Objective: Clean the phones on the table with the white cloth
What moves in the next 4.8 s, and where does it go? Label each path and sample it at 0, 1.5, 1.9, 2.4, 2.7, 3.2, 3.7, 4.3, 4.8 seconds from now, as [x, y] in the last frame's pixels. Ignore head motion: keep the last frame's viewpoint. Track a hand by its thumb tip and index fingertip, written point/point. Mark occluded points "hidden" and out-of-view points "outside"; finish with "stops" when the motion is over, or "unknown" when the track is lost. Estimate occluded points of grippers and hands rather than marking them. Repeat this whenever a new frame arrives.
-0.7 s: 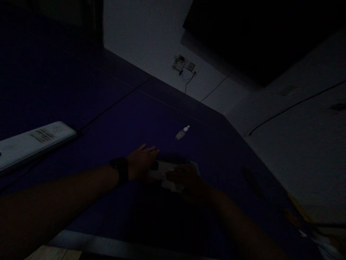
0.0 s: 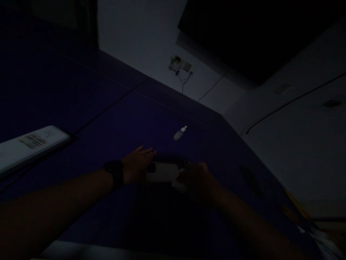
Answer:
white cloth: [180, 183] [166, 177] [159, 178] [156, 184] [175, 181] [157, 178] [153, 174] [165, 169] [169, 180]
right hand: [188, 192]/[175, 184] [169, 184]/[161, 169] [164, 186]/[156, 169] [156, 199]/[147, 178] [177, 192]/[167, 181] [164, 186]/[154, 178] [157, 185]/[145, 178] [170, 179]/[158, 168] [180, 185]/[172, 178]

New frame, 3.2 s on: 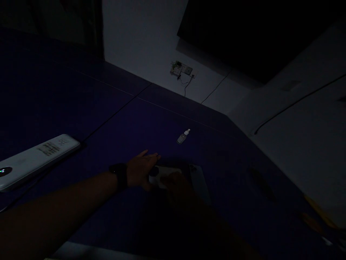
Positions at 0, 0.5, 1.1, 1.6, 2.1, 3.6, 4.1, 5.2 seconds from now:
white cloth: [162, 181] [158, 178] [169, 173] [174, 183] [173, 185] [184, 184] [193, 178] [154, 181]
right hand: [168, 190]/[159, 181] [161, 189]/[149, 182] [175, 182]/[163, 172] [185, 189]/[176, 182] [177, 184]/[172, 185] [186, 180]/[187, 184] [196, 174]/[198, 164] [157, 190]/[149, 188]

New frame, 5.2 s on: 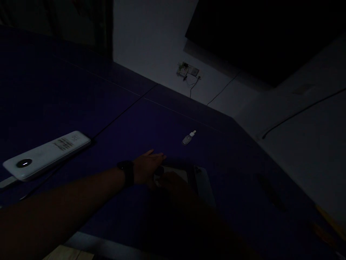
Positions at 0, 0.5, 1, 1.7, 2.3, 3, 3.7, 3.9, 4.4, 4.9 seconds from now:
white phone: [171, 177] [171, 177] [171, 177] [170, 177] [171, 176] [172, 177] [171, 176] [172, 176] [171, 176] [161, 194]
white cloth: [158, 181] [160, 180] [181, 182] [164, 170] [169, 180] [185, 169] [167, 171] [179, 170] [162, 170] [187, 184]
left hand: [156, 187]/[168, 160] [156, 186]/[167, 159] [158, 189]/[167, 160] [156, 188]/[168, 159] [158, 188]/[167, 159] [158, 189]/[167, 159] [157, 188]/[167, 159] [158, 189]/[167, 159] [156, 186]/[166, 161] [167, 160]/[170, 165]
right hand: [162, 190]/[153, 187] [168, 185]/[158, 185] [188, 187]/[178, 184] [169, 177]/[161, 169] [177, 184]/[165, 179] [191, 178]/[181, 174] [169, 175]/[164, 174] [181, 173]/[175, 173] [166, 171]/[163, 175] [188, 183]/[184, 186]

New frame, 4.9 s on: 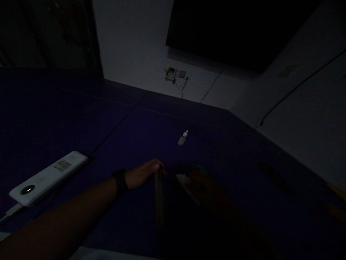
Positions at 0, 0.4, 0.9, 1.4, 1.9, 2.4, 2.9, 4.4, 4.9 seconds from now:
white phone: [159, 198] [161, 197] [164, 195] [169, 202] [169, 204] [167, 203] stops
white cloth: [185, 184] [166, 197] [167, 197] [174, 186] [173, 194] [171, 198] [170, 203] [167, 201] [166, 204]
left hand: [160, 164]/[166, 168] [168, 165]/[167, 172] [151, 241]/[172, 167] [157, 249]/[176, 171] [160, 252]/[178, 173] [158, 249]/[177, 173] [158, 249]/[176, 173] [149, 251]/[176, 174] [150, 249]/[176, 174]
right hand: [185, 183]/[182, 187] [171, 200]/[163, 196] [172, 199]/[165, 197] [174, 188]/[168, 186] [170, 193]/[164, 196] [171, 195]/[163, 198] [169, 198]/[163, 203] [166, 198]/[167, 203] [165, 199]/[168, 204]

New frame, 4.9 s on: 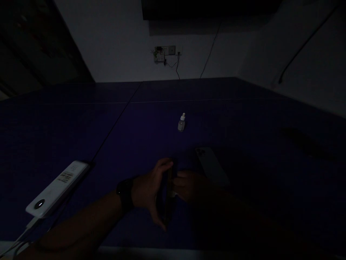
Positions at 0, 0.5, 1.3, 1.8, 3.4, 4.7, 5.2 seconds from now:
white cloth: [174, 194] [174, 196] [174, 177] [173, 179] [174, 192] hidden [172, 198]
right hand: [171, 189]/[175, 193] [171, 194]/[175, 197] [171, 176]/[173, 182] [170, 178]/[172, 182] [170, 186]/[172, 190] [171, 174]/[171, 178] [172, 192]/[170, 192]

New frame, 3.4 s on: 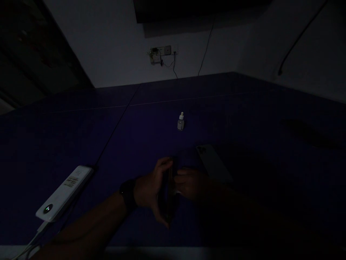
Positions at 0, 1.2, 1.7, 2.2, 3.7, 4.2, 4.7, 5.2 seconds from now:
white cloth: [177, 191] hidden [175, 197] [175, 199] [176, 201] [176, 203] [176, 204] [176, 217]
right hand: [172, 186]/[175, 190] [173, 174]/[173, 178] [175, 192]/[173, 192] [172, 192]/[175, 195] [172, 199]/[176, 201] [172, 200]/[175, 203] [172, 200]/[175, 203] [172, 212]/[176, 215]

